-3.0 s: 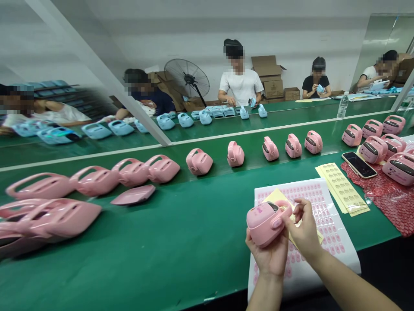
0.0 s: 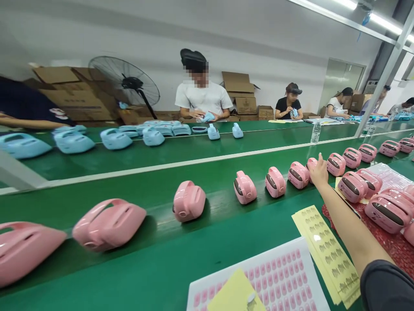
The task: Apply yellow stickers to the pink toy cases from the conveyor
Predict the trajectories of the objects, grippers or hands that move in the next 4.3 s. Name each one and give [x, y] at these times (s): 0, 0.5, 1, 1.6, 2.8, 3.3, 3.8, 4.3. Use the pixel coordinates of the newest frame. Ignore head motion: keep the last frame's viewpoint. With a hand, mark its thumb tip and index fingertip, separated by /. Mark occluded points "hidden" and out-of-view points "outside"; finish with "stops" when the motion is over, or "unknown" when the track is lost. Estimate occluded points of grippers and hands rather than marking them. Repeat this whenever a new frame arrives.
pink toy case: [313, 168] [300, 192] [259, 279] outside outside outside outside outside
right hand: [309, 167]/[316, 158] [318, 185]/[325, 169] [257, 293]/[258, 278] [256, 293]/[251, 306] outside outside outside outside

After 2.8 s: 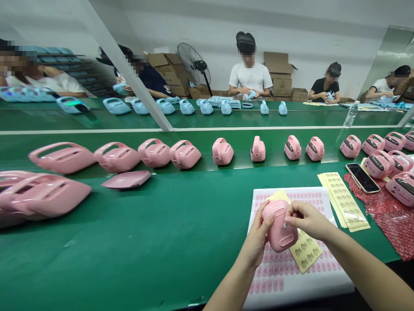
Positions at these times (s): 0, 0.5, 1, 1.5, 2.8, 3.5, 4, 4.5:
pink toy case: [279, 225] [280, 225] [279, 224] [271, 219] [264, 225] [266, 227] [271, 227] [286, 243]
left hand: [273, 211]/[271, 199] [272, 211]/[270, 200] [286, 225]/[274, 203] [275, 220]/[267, 204] [251, 232]/[265, 206] [250, 233]/[267, 207] [273, 246]/[259, 206] [285, 264]/[279, 220]
right hand: [284, 221]/[287, 221] [284, 218]/[287, 220] [297, 216]/[299, 221] [283, 284]/[274, 265] [279, 227]/[291, 214] [282, 225]/[292, 218] [301, 208]/[304, 196] [288, 230]/[287, 217]

